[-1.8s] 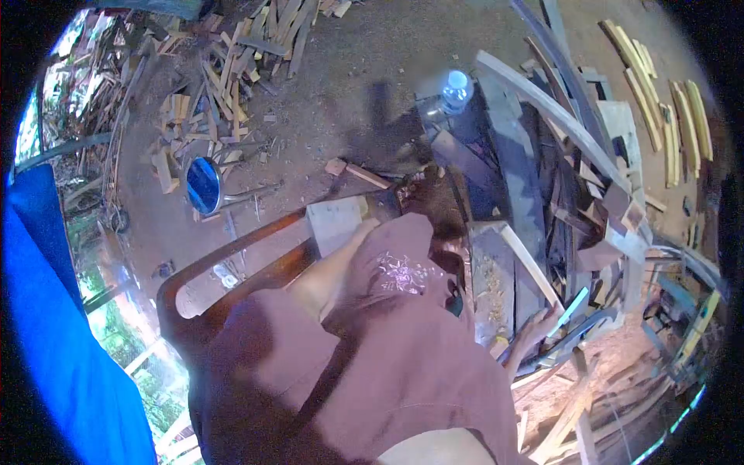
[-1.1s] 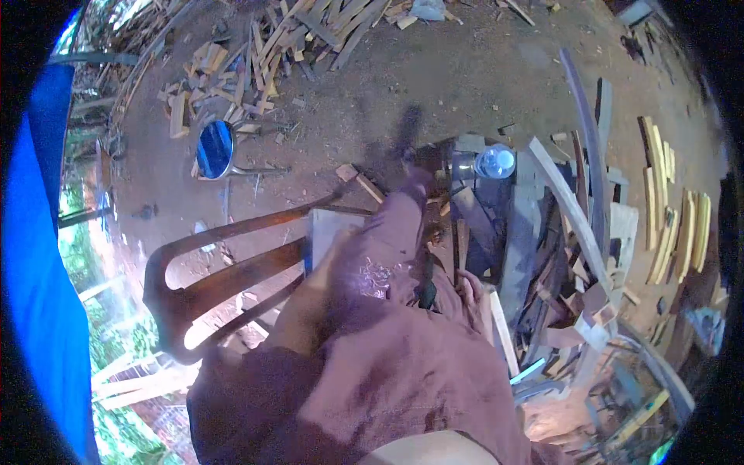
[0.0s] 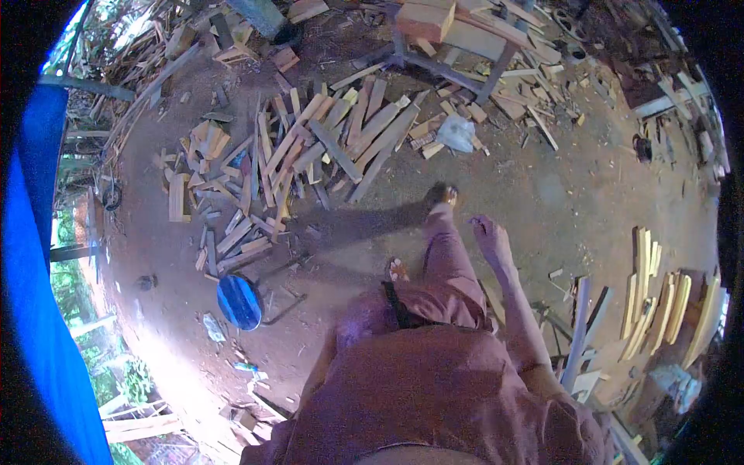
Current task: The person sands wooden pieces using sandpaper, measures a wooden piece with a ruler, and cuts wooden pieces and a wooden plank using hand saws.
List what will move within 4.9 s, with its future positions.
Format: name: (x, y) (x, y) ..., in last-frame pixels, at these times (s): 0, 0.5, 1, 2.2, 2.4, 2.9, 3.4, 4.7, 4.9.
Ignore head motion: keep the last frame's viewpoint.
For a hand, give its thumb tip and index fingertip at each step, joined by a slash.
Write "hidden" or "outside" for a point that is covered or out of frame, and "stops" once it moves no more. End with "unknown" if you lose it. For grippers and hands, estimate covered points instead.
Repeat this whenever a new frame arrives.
left hand: (345, 306)/(344, 305) (404, 182)/(399, 185) (418, 0)/outside (349, 107)/(346, 107) (335, 129)/(334, 135) (355, 84)/(357, 87) (356, 86)/(354, 94) (382, 116)/(383, 125) (388, 125)/(389, 135)
right hand: (475, 226)/(474, 225) (500, 131)/(499, 132) (517, 118)/(516, 119) outside outside outside (500, 1)/outside outside outside

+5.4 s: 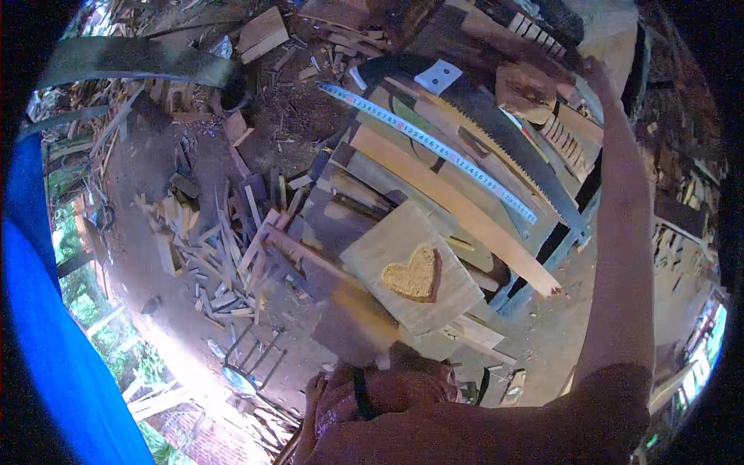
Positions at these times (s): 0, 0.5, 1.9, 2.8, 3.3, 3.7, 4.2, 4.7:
hacksaw blade with cloth-wrapped handle: hidden (580, 46) hidden (376, 414) (317, 384) (291, 372) (301, 379) hidden
left hand: (321, 376)/(323, 377) (319, 369)/(321, 368) (298, 423)/(296, 415) (299, 410)/(296, 404) (248, 361)/(248, 358) (225, 299)/(223, 296) (259, 258)/(255, 253) (260, 260)/(260, 254)
right hand: (587, 64)/(585, 62) (593, 68)/(591, 59) (346, 423)/(332, 417) (367, 420)/(364, 419) (315, 403)/(319, 400) (285, 393)/(297, 390) (293, 396)/(299, 398) (288, 391)/(296, 394)

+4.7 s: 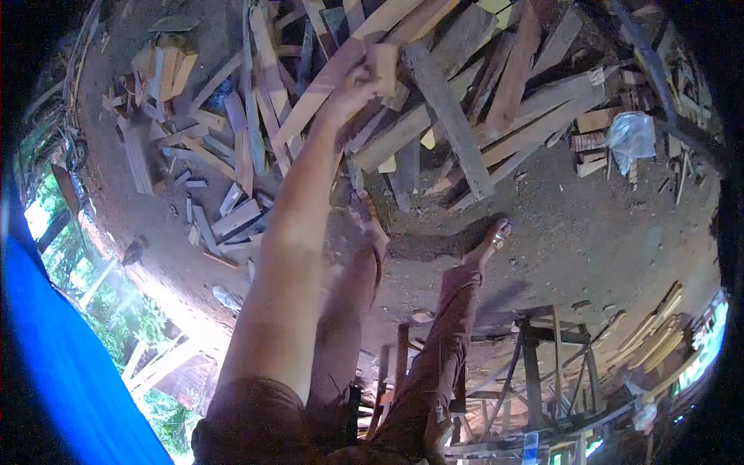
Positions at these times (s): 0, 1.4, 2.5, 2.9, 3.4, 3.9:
hacksaw blade with cloth-wrapped handle: hidden (433, 375) (461, 448) (455, 458) (453, 461) (452, 464)
tapered orange-brown wooden plank: (401, 42) (370, 77) (531, 437) outside outside outside
thin pale brown wooden plank: (339, 64) (350, 51) (592, 376) outside outside outside
small brown wooden block: (384, 69) (361, 43) hidden hidden hidden hidden
left hand: (379, 77)/(365, 74) (333, 170)/(313, 156) outside outside outside outside
right hand: (432, 408)/(443, 405) (428, 405)/(438, 403) (455, 455)/(448, 446) (455, 463)/(450, 454) (430, 454)/(423, 447) outside/(452, 460)

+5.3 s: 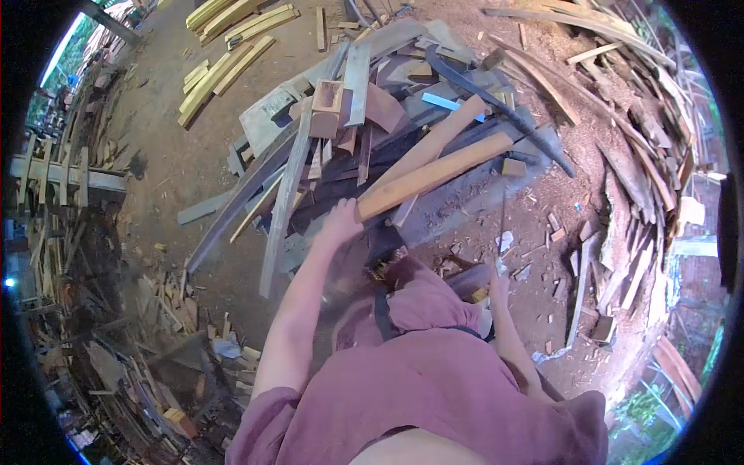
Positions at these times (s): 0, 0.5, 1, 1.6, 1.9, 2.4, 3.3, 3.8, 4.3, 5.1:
hacksaw blade with cloth-wrapped handle: (502, 227) (479, 207) (478, 162) (476, 147) (477, 167) (442, 156) (418, 150) (470, 138) (396, 126) (419, 159)
tapered orange-brown wooden plank: (428, 177) (410, 187) (423, 179) (402, 126) (385, 123) (410, 123) (440, 117) (411, 125) (391, 126) (404, 133)
thin pale brown wooden plank: (425, 151) (448, 114) stops
left hand: (357, 224)/(354, 204) (351, 237)/(346, 231) (299, 240)/(314, 230) (249, 235)/(276, 212) (227, 227)/(263, 202) (221, 221)/(281, 217) (238, 230)/(286, 212) (253, 217)/(272, 188) (266, 202)/(274, 177) (279, 191)/(332, 184)
right hand: (492, 266)/(491, 271) (483, 242)/(474, 243) (506, 191)/(500, 192) (497, 188)/(497, 191) (491, 209)/(495, 212) (471, 202)/(471, 180) (468, 194)/(463, 171) (481, 179)/(475, 188) (432, 187)/(422, 185) (459, 216)/(452, 220)

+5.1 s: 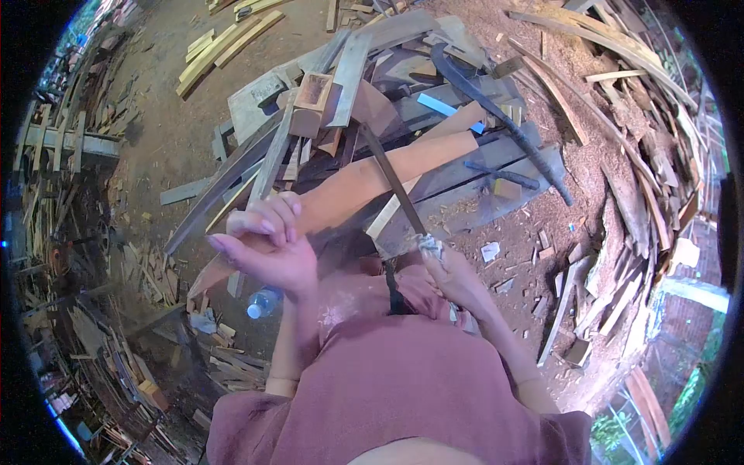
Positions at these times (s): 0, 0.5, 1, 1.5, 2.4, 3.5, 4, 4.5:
hacksaw blade with cloth-wrapped handle: (394, 184) (391, 174) (401, 194) (422, 222) (512, 163) (485, 111) (475, 109) (469, 106)
tapered orange-brown wooden plank: (351, 188) (353, 203) (347, 200) (334, 197) (388, 181) (400, 166) (407, 160) (405, 160)
left hand: (211, 244)/(269, 236) (225, 273)/(281, 257) (224, 271)/(276, 255) (218, 263)/(265, 244) (243, 257)/(267, 247) (460, 124)/(444, 106) (457, 122)/(447, 113) (455, 122)/(447, 113)
right hand: (427, 256)/(421, 256) (423, 251)/(416, 250) (430, 262)/(423, 258) (449, 281)/(446, 272) (540, 201)/(541, 204) (500, 138)/(498, 113) (498, 143)/(489, 118) (497, 143)/(489, 119)

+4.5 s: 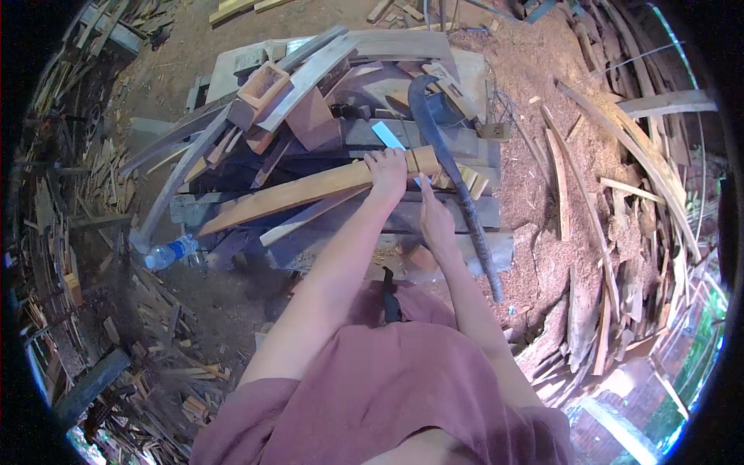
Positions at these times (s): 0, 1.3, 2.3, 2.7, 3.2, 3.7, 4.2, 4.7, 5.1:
hacksaw blade with cloth-wrapped handle: (413, 157) (419, 186) (400, 179) (396, 173) (403, 198) (362, 152) (366, 161) (374, 179) (366, 167)
tapered orange-brown wooden plank: (323, 186) (315, 188) (313, 192) (308, 192) stops
left hand: (397, 167)/(393, 154) (388, 181)/(379, 147) (363, 171)/(355, 156) (363, 169)/(356, 153) (362, 173)/(355, 155) (351, 179)/(343, 161) (354, 184)/(343, 163) stops
right hand: (426, 210)/(427, 180) (435, 260)/(440, 226) (419, 238)/(414, 206) (417, 228)/(411, 198) (423, 256)/(420, 224) (390, 212)/(384, 181) (393, 224)/(387, 192) (397, 230)/(389, 200) (394, 229)/(390, 198)

